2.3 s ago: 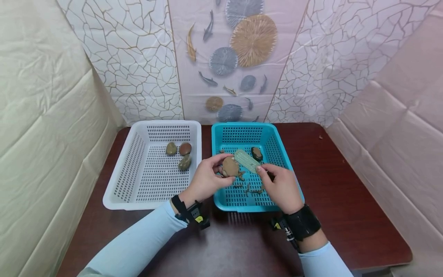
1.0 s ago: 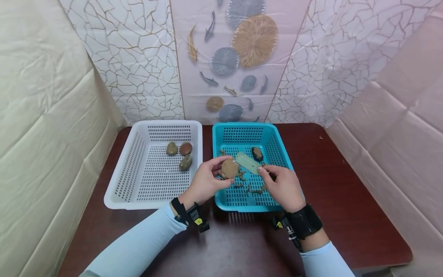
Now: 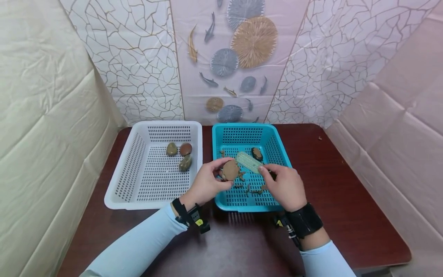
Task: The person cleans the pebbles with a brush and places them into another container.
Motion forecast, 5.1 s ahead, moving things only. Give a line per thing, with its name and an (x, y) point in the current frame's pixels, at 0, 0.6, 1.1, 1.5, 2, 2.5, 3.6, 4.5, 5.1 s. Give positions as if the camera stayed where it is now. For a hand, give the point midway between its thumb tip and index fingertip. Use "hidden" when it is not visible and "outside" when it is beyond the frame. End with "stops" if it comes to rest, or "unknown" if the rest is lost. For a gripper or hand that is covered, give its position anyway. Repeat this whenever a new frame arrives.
muddy tan pebble: (230, 170) (229, 168) (230, 169) (230, 168) (227, 167) (224, 167) (218, 166) stops
light green scrub brush: (250, 163) (253, 163) (251, 162) (252, 163) (250, 163) (244, 163) (237, 161) (241, 160) (241, 158)
left hand: (238, 170) (238, 169) (239, 169) (238, 167) (236, 166) (231, 166) (226, 165) stops
right hand: (263, 168) (265, 167) (264, 167) (264, 167) (261, 168) (257, 170) (249, 167) stops

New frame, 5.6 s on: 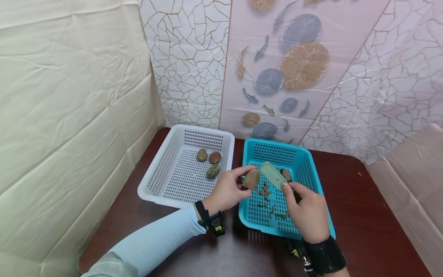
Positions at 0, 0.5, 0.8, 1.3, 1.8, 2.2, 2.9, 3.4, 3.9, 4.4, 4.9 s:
muddy tan pebble: (251, 179) (253, 181) (252, 176) (254, 180) (253, 180) (255, 182) (254, 181) (254, 181) (253, 181) (257, 181) (260, 182)
left hand: (259, 178) (260, 178) (260, 176) (263, 180) (262, 180) (262, 181) (263, 181) (262, 180) (262, 180) (265, 181) (267, 182)

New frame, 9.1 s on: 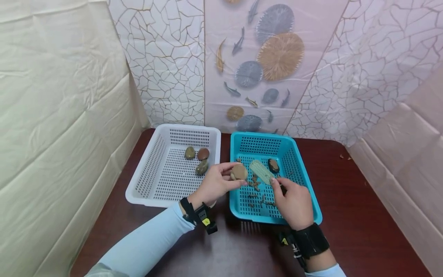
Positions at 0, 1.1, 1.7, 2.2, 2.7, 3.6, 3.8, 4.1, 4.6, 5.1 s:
light green scrub brush: (263, 172) (250, 175) (254, 174) (257, 171) (265, 166) (264, 170) (259, 173) (263, 170) (263, 173) (268, 172)

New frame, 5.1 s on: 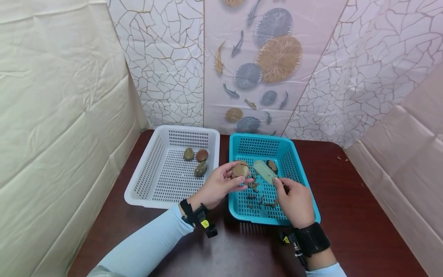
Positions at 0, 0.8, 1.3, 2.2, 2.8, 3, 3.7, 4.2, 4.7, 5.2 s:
light green scrub brush: (267, 172) (259, 173) (254, 176) (254, 175) (261, 177) (258, 174) (258, 175) (261, 174) (261, 172) (258, 172)

